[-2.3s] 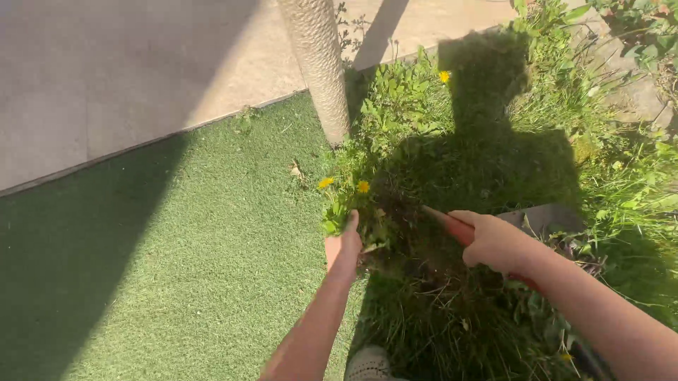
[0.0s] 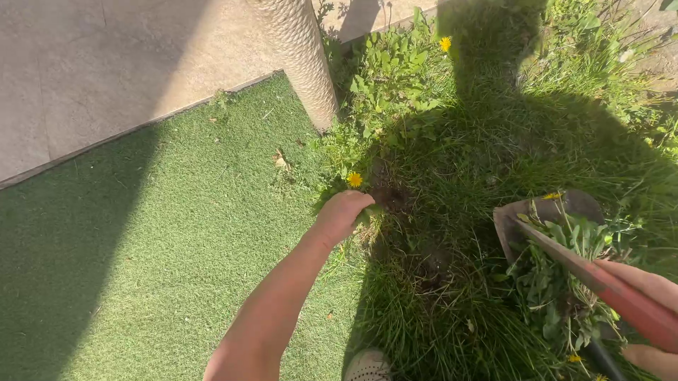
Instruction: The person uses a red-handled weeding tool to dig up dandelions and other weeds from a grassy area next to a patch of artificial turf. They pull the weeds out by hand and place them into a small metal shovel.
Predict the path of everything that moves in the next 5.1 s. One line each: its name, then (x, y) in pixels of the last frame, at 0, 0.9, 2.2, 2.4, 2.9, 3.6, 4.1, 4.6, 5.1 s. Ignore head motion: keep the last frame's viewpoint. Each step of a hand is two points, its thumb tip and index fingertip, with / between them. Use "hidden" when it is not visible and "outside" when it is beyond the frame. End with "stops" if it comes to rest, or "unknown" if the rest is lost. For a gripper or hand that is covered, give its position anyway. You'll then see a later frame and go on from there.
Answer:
red-handled weeding tool: (627, 302) (425, 257) (410, 264) (400, 260) (388, 244) (399, 250) (430, 304) (444, 290) (402, 262)
dandelion with yellow flowers: (355, 203) (344, 203) (354, 198) (353, 199) (350, 193) (341, 213) (348, 222) (346, 219) (342, 209)
left hand: (364, 215)/(378, 212) (356, 213)/(353, 202) (364, 208)/(364, 214) (366, 206)/(363, 217) (366, 196)/(360, 205) (325, 215)/(324, 230) (351, 259)/(348, 275) (339, 282)/(346, 280) (320, 233)/(312, 228)
right hand: (622, 355)/(599, 260) (409, 275)/(411, 229) (406, 273)/(395, 227) (392, 270)/(393, 227) (365, 214)/(378, 210) (381, 256)/(391, 217) (425, 329)/(416, 270) (433, 312)/(430, 257) (395, 281)/(389, 232)

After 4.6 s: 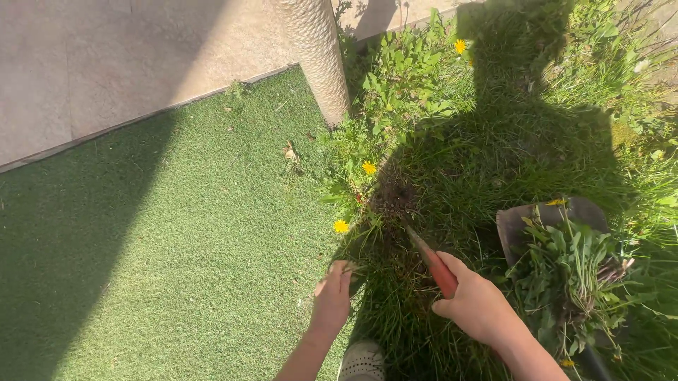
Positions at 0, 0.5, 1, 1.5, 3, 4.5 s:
red-handled weeding tool: (450, 286) (410, 256) (432, 257) (433, 257) (407, 254) (417, 192)
dandelion with yellow flowers: (357, 212) (353, 203) (370, 189) (374, 180) (360, 166) (350, 161)
left hand: (346, 273)/(353, 272) (330, 224)/(322, 219) (362, 204)/(354, 177) (373, 192)/(360, 163) (365, 166)/(359, 170) (347, 159)/(353, 171)
right hand: (438, 306)/(438, 253) (403, 274)/(400, 227) (421, 274)/(422, 231) (420, 276)/(420, 232) (403, 260)/(396, 221) (400, 210)/(383, 187)

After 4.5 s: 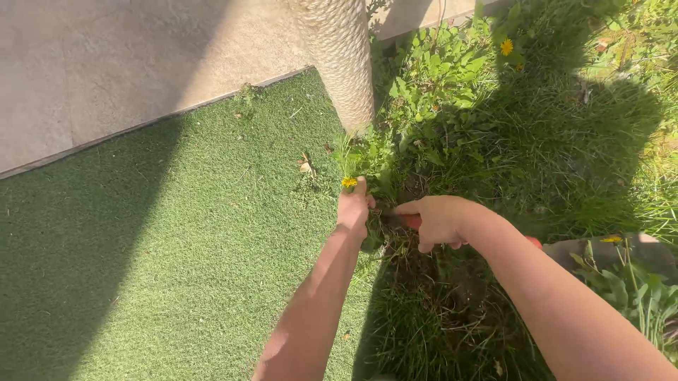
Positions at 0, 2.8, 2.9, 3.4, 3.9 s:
red-handled weeding tool: (440, 225) outside outside outside outside
left hand: (359, 177)/(366, 189) (655, 371)/(627, 305) outside/(649, 298) (557, 283)/(517, 248) (409, 114)/(381, 112)
right hand: (420, 247)/(400, 214) outside outside outside/(674, 251) (672, 312)/(653, 219)

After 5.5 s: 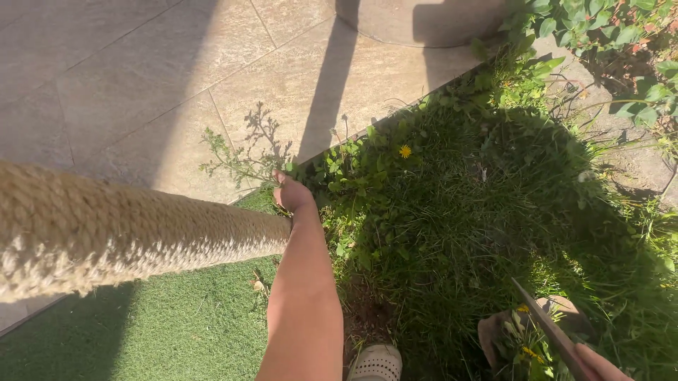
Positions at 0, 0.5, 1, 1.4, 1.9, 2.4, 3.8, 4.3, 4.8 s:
red-handled weeding tool: hidden (614, 362) outside outside outside (610, 358) (539, 338) (399, 250) (383, 234)
tall weed with jagged leaves: (252, 164) (308, 191) (346, 221) outside outside hidden hidden hidden hidden
left hand: (279, 177)/(276, 177) (306, 218)/(313, 198) (356, 246)/(359, 247) outside/(516, 363) (536, 366)/(546, 331) (346, 216)/(343, 201) (372, 176)/(371, 179) (345, 171)/(354, 183) (349, 166)/(356, 174)

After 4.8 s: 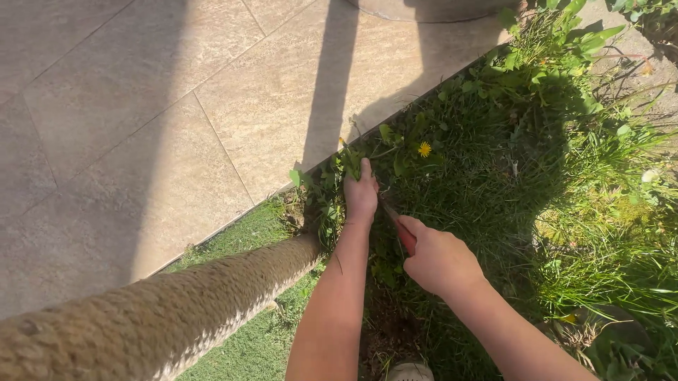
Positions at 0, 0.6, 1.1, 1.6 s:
red-handled weeding tool: (413, 246) (401, 266) (447, 210) (418, 246)
right hand: (417, 262)/(405, 220) (401, 277)/(398, 225) (411, 215)/(400, 214) (421, 263)/(406, 217)

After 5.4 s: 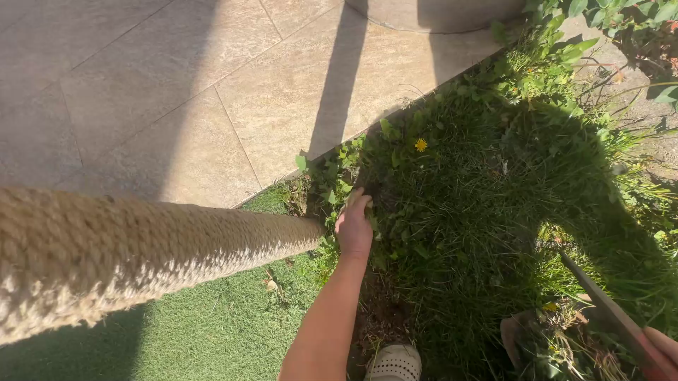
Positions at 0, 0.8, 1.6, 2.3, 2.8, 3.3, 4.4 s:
red-handled weeding tool: (641, 344) (552, 332) (469, 283) (462, 288) (404, 244) (417, 223) (399, 227)
left hand: (363, 214)/(373, 200) (347, 195)/(358, 206) (367, 202)/(347, 201) (363, 184)/(348, 182) (351, 187)/(344, 195) (354, 195)/(353, 196) (349, 190)/(353, 190)
right hand: (636, 373)/(643, 325) (538, 366)/(530, 286) (447, 303)/(453, 247) (439, 307)/(443, 250) (396, 256)/(392, 217) (386, 221)/(378, 201) (384, 236)/(377, 207)

